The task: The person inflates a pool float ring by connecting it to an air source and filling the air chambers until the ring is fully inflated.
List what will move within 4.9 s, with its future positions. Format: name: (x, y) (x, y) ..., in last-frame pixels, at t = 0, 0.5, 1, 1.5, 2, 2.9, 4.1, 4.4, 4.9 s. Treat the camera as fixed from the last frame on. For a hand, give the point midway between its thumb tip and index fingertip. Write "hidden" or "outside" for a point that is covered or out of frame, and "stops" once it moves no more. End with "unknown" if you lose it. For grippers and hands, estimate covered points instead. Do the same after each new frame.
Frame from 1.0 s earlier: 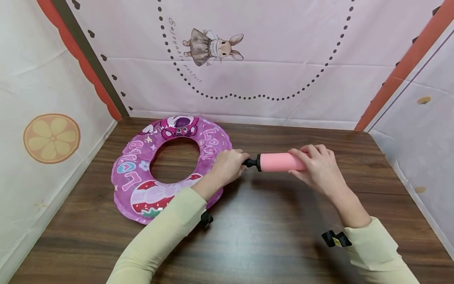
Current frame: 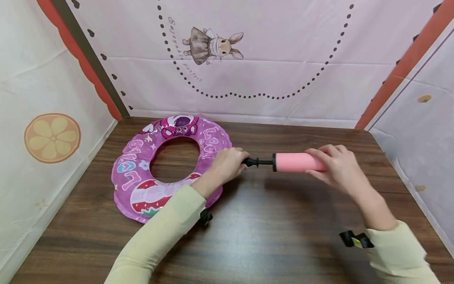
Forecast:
pink hand air pump with black nozzle: (292, 162) (282, 159) (324, 161) (278, 160) (297, 160) (280, 160) (282, 165) stops
right hand: (307, 162) (295, 160) (339, 163) (291, 161) (314, 161) (292, 160) (252, 164) stops

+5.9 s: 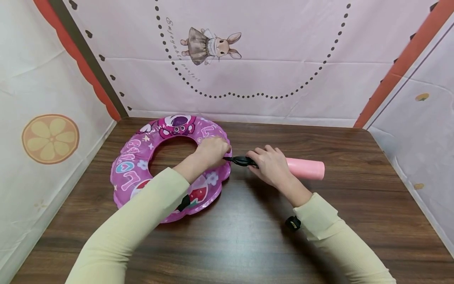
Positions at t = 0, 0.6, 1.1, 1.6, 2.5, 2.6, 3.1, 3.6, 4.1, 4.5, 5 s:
pink hand air pump with black nozzle: (280, 166) (283, 159) (284, 158) (287, 165) (324, 162) (327, 162) (329, 164) (330, 162) stops
right hand: (245, 162) (249, 157) (250, 157) (254, 163) (291, 152) (294, 151) (300, 149) (302, 150) (302, 149) (296, 145) (265, 152)

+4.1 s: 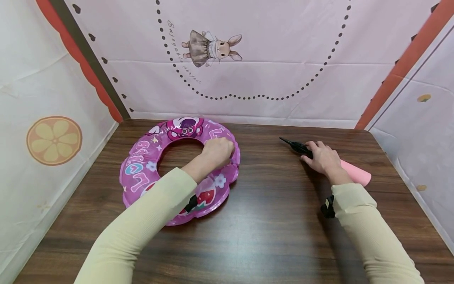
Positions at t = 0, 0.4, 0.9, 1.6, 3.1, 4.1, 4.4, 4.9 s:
purple cartoon pool float ring: (179, 167) (180, 167) (184, 167) (191, 168) stops
left hand: (223, 156) (224, 158) (230, 158) (239, 160) (240, 161) (236, 162) stops
right hand: (302, 150) (296, 146) (266, 153) (243, 162) (245, 158) (244, 163) stops

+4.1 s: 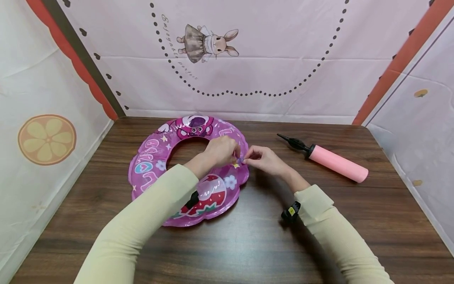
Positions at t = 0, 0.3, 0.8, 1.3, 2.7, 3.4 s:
purple cartoon pool float ring: (189, 166) (189, 166) (188, 167) (188, 167) (191, 167) (211, 167)
left hand: (233, 160) (234, 161) (234, 161) (234, 161) (237, 161) (258, 158)
right hand: (242, 161) (241, 163) (240, 163) (240, 164) (241, 164) (262, 160)

